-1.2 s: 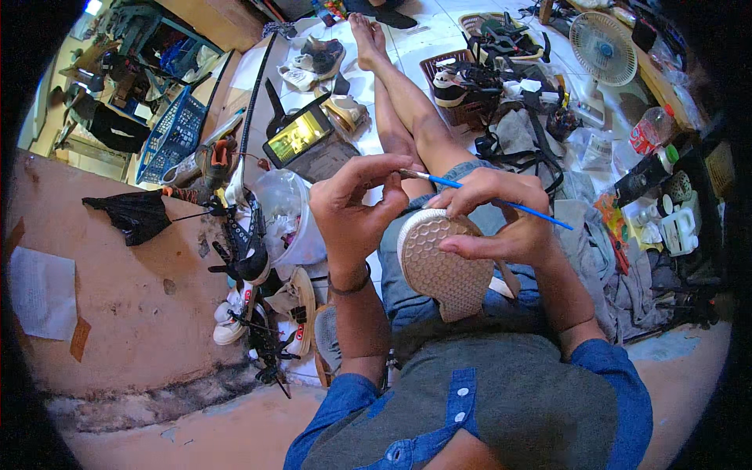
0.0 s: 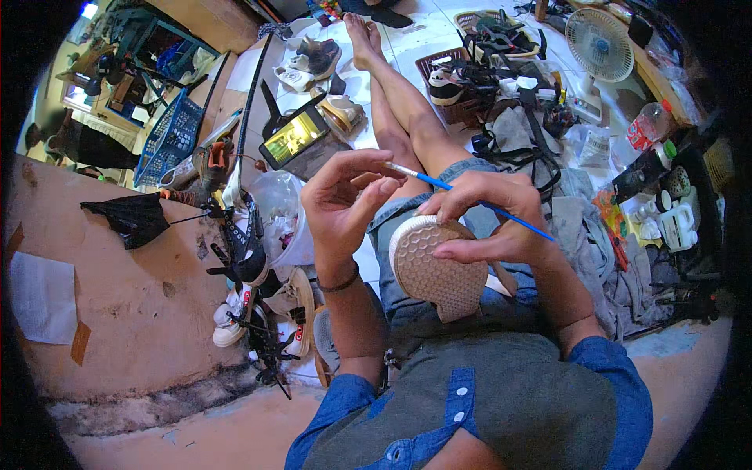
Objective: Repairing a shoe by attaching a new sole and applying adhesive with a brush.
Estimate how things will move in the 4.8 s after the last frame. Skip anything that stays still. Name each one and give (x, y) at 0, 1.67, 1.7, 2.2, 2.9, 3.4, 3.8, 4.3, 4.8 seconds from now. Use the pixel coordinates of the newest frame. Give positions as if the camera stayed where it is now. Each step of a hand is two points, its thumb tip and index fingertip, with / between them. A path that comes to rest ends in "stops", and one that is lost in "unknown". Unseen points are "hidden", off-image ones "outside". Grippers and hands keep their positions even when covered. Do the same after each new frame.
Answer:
blue-handled paintbrush: (470, 197) (454, 195) (454, 196) (456, 196) (456, 197) (456, 197) (455, 203) (453, 214) (453, 214)
black sneaker with white stripes and loose sole strip: (441, 264) (435, 265) (435, 265) (434, 266) (434, 266) (434, 266) (434, 271) (432, 276) (433, 278)
left hand: (390, 178)/(383, 152) (335, 158)/(347, 151) (334, 160)/(346, 152) (346, 194)/(338, 190) (331, 235)/(346, 221) (371, 233)/(317, 221) (371, 227)/(314, 211) (342, 183)/(310, 153) (369, 251)/(307, 185)
right hand: (439, 255)/(451, 221) (433, 251)/(439, 216) (433, 252)/(438, 217) (431, 253)/(438, 220) (432, 254)/(438, 220) (432, 255)/(436, 220) (431, 261)/(437, 227) (431, 266)/(438, 236) (432, 270)/(438, 237)

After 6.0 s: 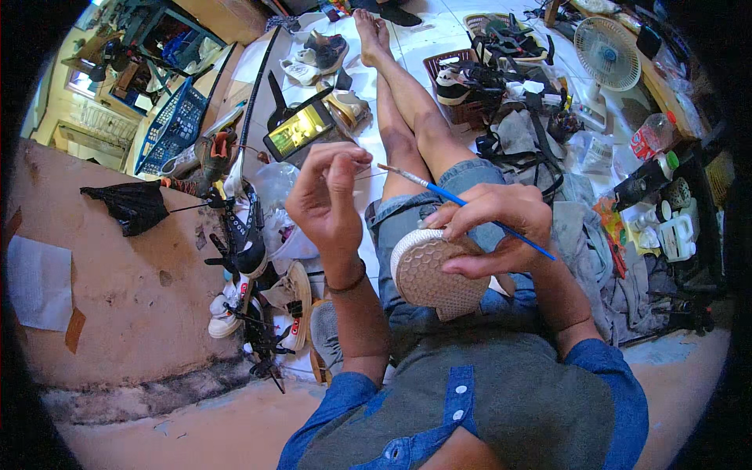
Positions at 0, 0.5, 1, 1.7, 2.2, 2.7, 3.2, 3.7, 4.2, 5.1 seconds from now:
blue-handled paintbrush: (466, 204) (472, 215) (466, 213) (471, 215) (463, 210) (460, 210) stops
left hand: (342, 154)/(358, 155) (387, 182)/(377, 171) (375, 188)/(376, 174) (368, 188)/(373, 174) (362, 181)/(342, 139) (376, 179)/(332, 134) (338, 191)/(300, 174) (363, 185)/(321, 152) (379, 186)/(333, 145) (374, 171)/(352, 149)
right hand: (442, 266)/(451, 233) (442, 269)/(447, 236) (435, 265)/(438, 233) (438, 266)/(443, 234) (438, 268)/(445, 234) (438, 269)/(443, 234) (432, 273)/(434, 241) stops

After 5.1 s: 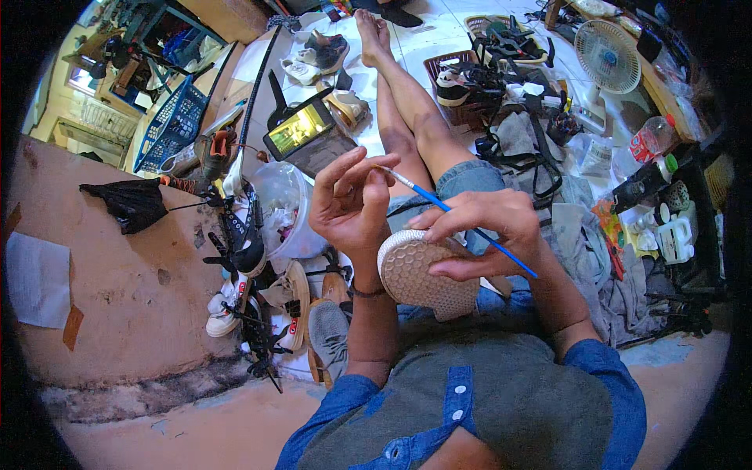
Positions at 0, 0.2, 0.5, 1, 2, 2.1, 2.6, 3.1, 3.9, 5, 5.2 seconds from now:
blue-handled paintbrush: (458, 215) (459, 213) (458, 222) (452, 216) (454, 218) (455, 219) (452, 216) (450, 218) (437, 228) (437, 233) (438, 235)
black sneaker with white stripes and loose sole strip: (429, 274) (431, 272) (430, 279) (426, 276) (427, 278) (428, 277) (427, 276) (426, 277) (417, 281) stops
left hand: (375, 171)/(353, 148) (378, 170)/(352, 147) (349, 166)/(331, 141) (378, 173)/(383, 169) (372, 168)/(377, 161) (372, 170)/(377, 164) (380, 170)/(380, 168) (372, 168)/(377, 166) (381, 196)/(364, 163) (374, 194)/(383, 186) (373, 200)/(389, 192)
right hand: (433, 267)/(435, 236) (434, 263)/(435, 232) (436, 277)/(437, 244) (435, 272)/(431, 239) (433, 274)/(433, 241) (434, 274)/(435, 240) (435, 272)/(432, 238) (436, 274)/(431, 242) (431, 276)/(416, 248) (432, 273)/(415, 253) (431, 276)/(419, 260)

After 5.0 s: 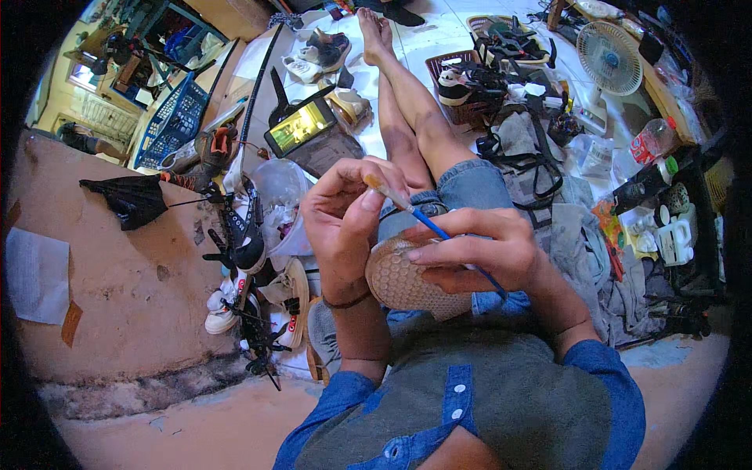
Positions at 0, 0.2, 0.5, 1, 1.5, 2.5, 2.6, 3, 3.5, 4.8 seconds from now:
blue-handled paintbrush: (438, 231) (439, 233) (441, 233) (451, 228) (453, 226) (467, 223) (469, 225) (471, 233) (467, 218) (394, 117)
black sneaker with white stripes and loose sole strip: (418, 280) (417, 283) (418, 283) (421, 281) (421, 277) (414, 267) (412, 262) (400, 259) (426, 292) (438, 302)
left hand: (376, 191)/(384, 184) (375, 197)/(391, 190) (400, 211)/(419, 206) (378, 179)/(400, 175) (375, 167)/(387, 162) (394, 243)/(393, 222) (386, 229)/(388, 217) (327, 185)/(340, 180) (361, 214)/(376, 213) (421, 288)/(415, 232)
right hand: (433, 271)/(417, 251) (432, 274)/(420, 258) (433, 279)/(422, 263) (434, 273)/(432, 255) (437, 269)/(435, 253) (452, 284)/(441, 234) (456, 290)/(446, 239) (463, 283)/(445, 234) (483, 261)/(447, 221) (403, 134)/(396, 131)

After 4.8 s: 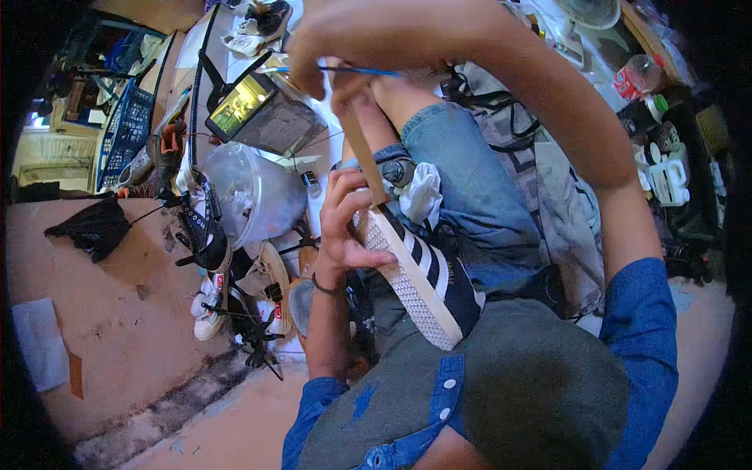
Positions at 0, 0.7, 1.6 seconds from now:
blue-handled paintbrush: (329, 69) (343, 70) (411, 152)
left hand: (398, 259)/(381, 196) (378, 251)/(373, 201) (364, 250)/(368, 203)
right hand: (344, 87)/(335, 84) (333, 94)/(325, 79) (420, 197)/(400, 161)

